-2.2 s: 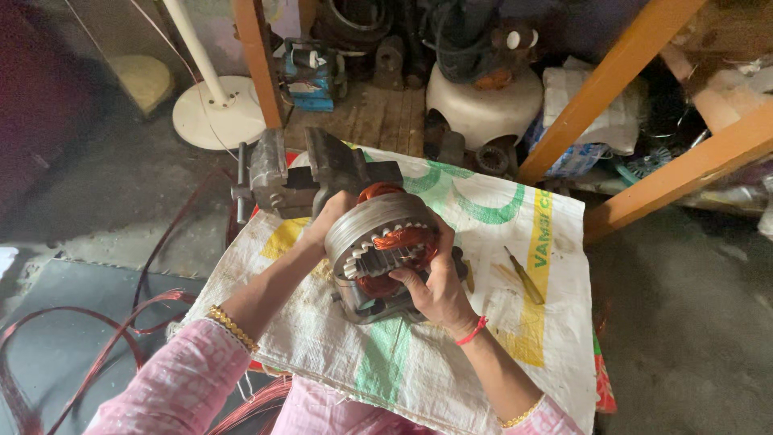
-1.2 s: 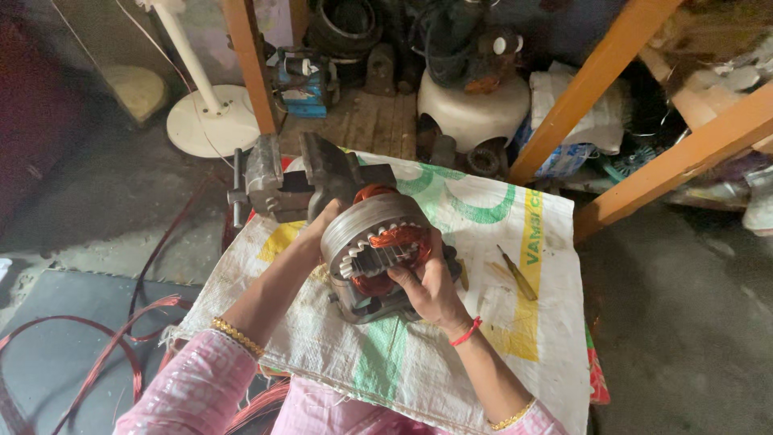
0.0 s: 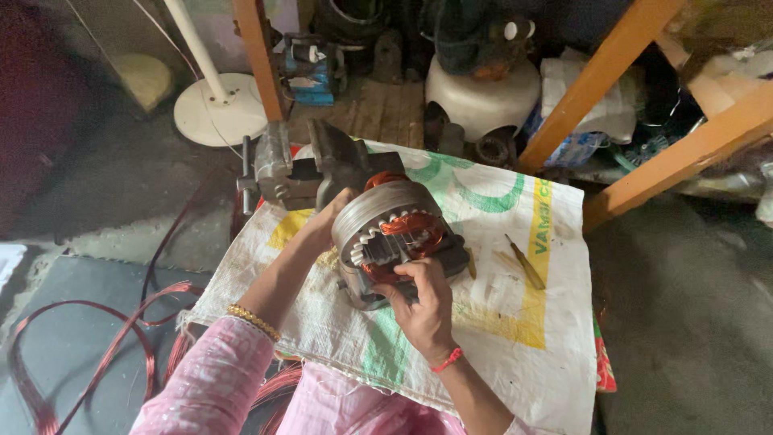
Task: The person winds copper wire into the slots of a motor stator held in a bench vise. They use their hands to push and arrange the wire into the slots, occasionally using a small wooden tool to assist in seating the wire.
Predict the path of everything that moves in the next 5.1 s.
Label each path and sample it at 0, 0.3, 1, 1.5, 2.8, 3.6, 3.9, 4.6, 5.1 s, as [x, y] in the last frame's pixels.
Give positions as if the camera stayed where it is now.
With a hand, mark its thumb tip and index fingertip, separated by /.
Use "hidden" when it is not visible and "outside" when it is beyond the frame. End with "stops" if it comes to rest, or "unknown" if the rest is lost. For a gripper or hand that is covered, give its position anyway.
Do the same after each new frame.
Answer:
left hand: [366, 202]/[375, 213] [360, 199]/[369, 213] [373, 211]/[377, 214] [442, 219]/[432, 197] [371, 209]/[372, 212] [372, 207]/[393, 205] [370, 200]/[389, 202] [370, 203]/[389, 210] [372, 214]/[382, 216]
right hand: [377, 284]/[397, 268] [369, 301]/[396, 271] [374, 283]/[397, 276] [365, 295]/[401, 281] [398, 278]/[440, 188] [394, 271]/[425, 185] [390, 265]/[427, 187] [396, 246]/[424, 188] [393, 253]/[415, 210]

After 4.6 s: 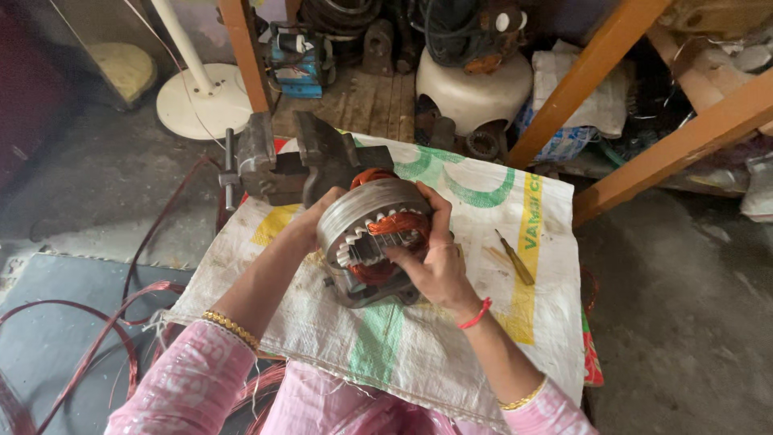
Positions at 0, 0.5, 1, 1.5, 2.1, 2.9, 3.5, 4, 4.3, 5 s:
left hand: [363, 198]/[384, 205] [366, 209]/[376, 211] [363, 206]/[371, 214] [370, 215]/[375, 220] [369, 203]/[380, 199] [367, 199]/[377, 201] [363, 202]/[377, 203] [369, 204]/[374, 209] [364, 203]/[374, 209] [361, 195]/[373, 203]
right hand: [390, 243]/[420, 184] [387, 251]/[410, 206] [390, 248]/[404, 208] [390, 268]/[430, 180] [381, 256]/[419, 184] [387, 243]/[413, 188] [386, 232]/[397, 212] [387, 235]/[399, 216] [390, 237]/[399, 215] [396, 233]/[396, 217]

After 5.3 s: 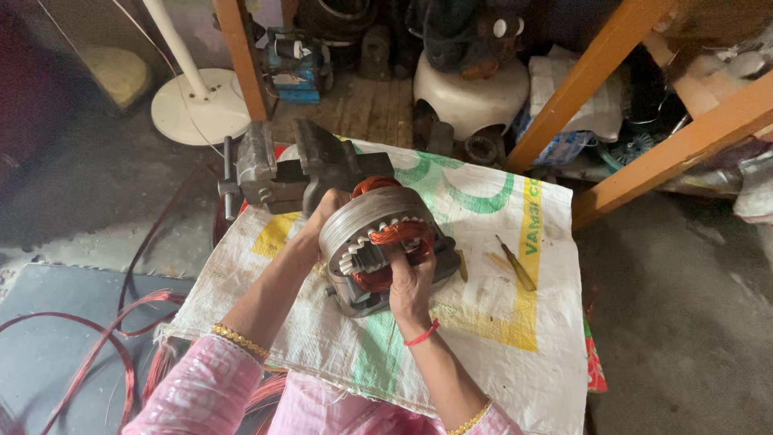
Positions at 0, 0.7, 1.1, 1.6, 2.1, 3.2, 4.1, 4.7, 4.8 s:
left hand: [360, 206]/[372, 214] [365, 210]/[373, 216] [369, 213]/[378, 213] [361, 207]/[378, 214] [368, 211]/[366, 215] [364, 203]/[387, 208] [370, 211]/[380, 214] stops
right hand: [391, 241]/[390, 226] [388, 243]/[390, 228] [389, 276]/[419, 187] [386, 271]/[416, 197] [384, 257]/[422, 199] [386, 242]/[412, 210] [387, 269]/[420, 190] [390, 257]/[427, 200] [392, 258]/[425, 199]

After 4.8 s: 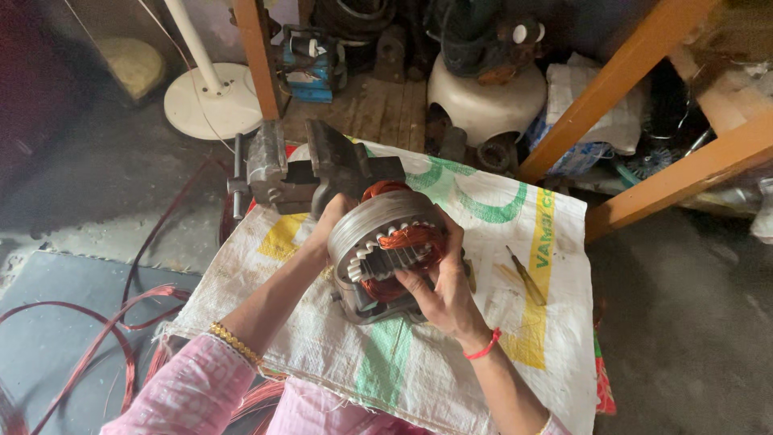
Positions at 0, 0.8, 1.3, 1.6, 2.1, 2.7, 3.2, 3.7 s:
left hand: [370, 207]/[385, 214] [374, 218]/[373, 220] [378, 223]/[386, 212] [380, 225]/[385, 213] [384, 211]/[395, 191] [372, 193]/[390, 203] [382, 211]/[390, 218] [384, 217]/[388, 216]
right hand: [399, 270]/[436, 209] [397, 261]/[436, 218] [411, 266]/[424, 228] [407, 270]/[400, 246] [407, 268]/[407, 240] [414, 285]/[423, 257] [391, 305]/[395, 280] [368, 318]/[401, 281]

